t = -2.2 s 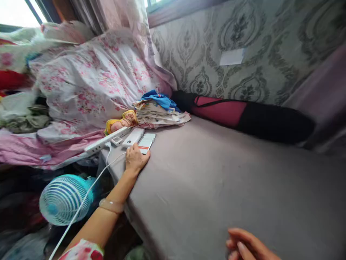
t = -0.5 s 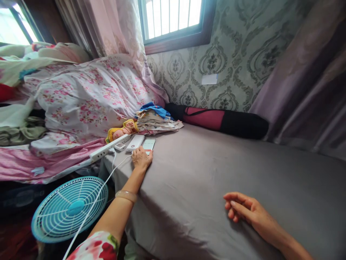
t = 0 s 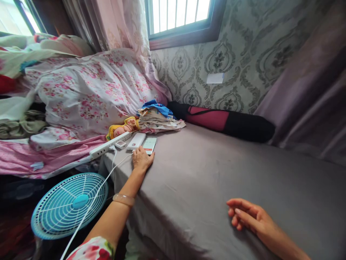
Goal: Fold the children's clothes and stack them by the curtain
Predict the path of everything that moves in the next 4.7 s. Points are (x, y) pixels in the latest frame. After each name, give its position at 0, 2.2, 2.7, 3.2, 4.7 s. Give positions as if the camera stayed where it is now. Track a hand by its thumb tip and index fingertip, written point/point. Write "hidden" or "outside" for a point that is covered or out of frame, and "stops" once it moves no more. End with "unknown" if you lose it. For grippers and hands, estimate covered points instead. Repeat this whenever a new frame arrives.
blue Pepsi children's T-shirt: (156, 108) (161, 89) (189, 107) (223, 129) (227, 173)
left hand: (153, 152)/(143, 150) (175, 66)/(170, 61) unknown

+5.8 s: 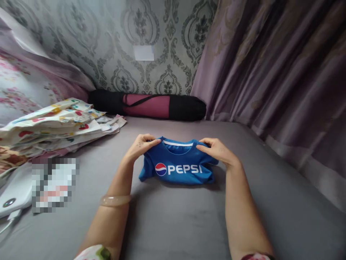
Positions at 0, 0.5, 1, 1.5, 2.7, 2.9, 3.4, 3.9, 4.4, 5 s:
blue Pepsi children's T-shirt: (177, 165) (183, 152) (186, 115) (182, 137) (189, 122) (185, 131) (183, 122) (180, 121) (194, 118) (180, 179)
left hand: (162, 141)/(158, 146) (155, 119)/(156, 120) (128, 38)/(135, 38) (145, 74)/(147, 79) (147, 38)/(146, 55) unknown
right hand: (197, 146)/(196, 147) (210, 123)/(207, 123) (261, 56)/(251, 52) (225, 84)/(219, 86) (243, 62)/(237, 70) (240, 64)/(234, 70) (234, 64)/(231, 73) (248, 63)/(237, 67) unknown

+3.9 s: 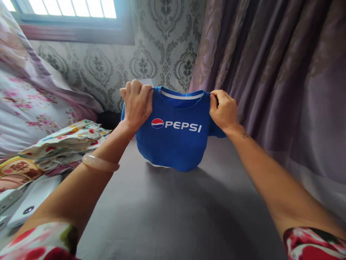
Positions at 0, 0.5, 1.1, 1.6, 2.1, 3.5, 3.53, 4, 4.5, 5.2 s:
blue Pepsi children's T-shirt: (174, 131) (175, 124) (177, 181) (177, 183) (176, 179) stops
left hand: (153, 91)/(153, 91) (129, 72)/(133, 59) (160, 142)/(159, 144) (160, 146)/(160, 147) (161, 146)/(161, 147) (155, 150)/(150, 151) (155, 150)/(150, 151) (153, 149)/(152, 148) (148, 147)/(146, 149) (140, 150)/(139, 151)
right hand: (211, 94)/(207, 95) (249, 75)/(235, 71) (195, 143)/(195, 143) (191, 148)/(191, 149) (189, 147)/(188, 149) (200, 153)/(201, 153) (200, 152)/(201, 153) (203, 151)/(205, 153) (207, 151)/(206, 151) (209, 153)/(210, 154)

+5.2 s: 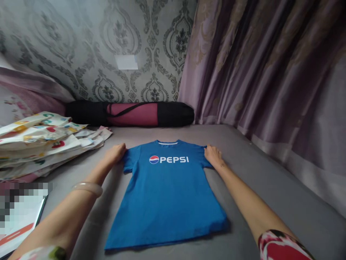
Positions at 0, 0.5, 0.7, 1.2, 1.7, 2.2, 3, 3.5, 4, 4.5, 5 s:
left hand: (126, 149)/(125, 150) (160, 150)/(157, 143) (158, 149)/(156, 142) (139, 171)/(137, 156) (124, 216)/(120, 200) (118, 227)/(120, 200) (121, 231)/(122, 206) (104, 240)/(117, 220) (107, 252)/(109, 249) (165, 193)/(162, 176) (164, 202)/(161, 181)
right hand: (207, 149)/(208, 149) (174, 150)/(176, 143) (177, 146)/(178, 141) (209, 161)/(208, 153) (217, 208)/(212, 201) (216, 215)/(212, 212) (224, 221)/(218, 218) (233, 231)/(219, 228) (239, 240)/(231, 246) (175, 171)/(177, 160) (177, 148)/(179, 143)

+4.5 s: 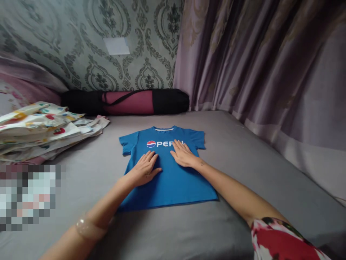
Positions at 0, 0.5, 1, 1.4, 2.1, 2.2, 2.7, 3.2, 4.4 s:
left hand: (161, 169)/(159, 156) (160, 176)/(158, 160) (157, 185)/(156, 163) unknown
right hand: (171, 152)/(173, 143) (173, 133)/(175, 128) (177, 154)/(176, 145) (197, 190)/(188, 174) (203, 154)/(199, 154) (202, 150)/(199, 147) (203, 145)/(197, 144) (204, 145)/(198, 145) (185, 163)/(181, 152)

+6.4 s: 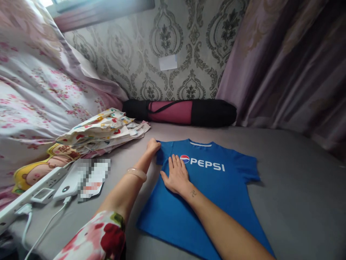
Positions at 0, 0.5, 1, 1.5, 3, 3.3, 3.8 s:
left hand: (159, 144)/(157, 144) (160, 143)/(158, 144) (157, 162)/(163, 156) (154, 167)/(162, 158) (155, 202)/(146, 205) (148, 198)/(143, 199) (188, 193)/(190, 178)

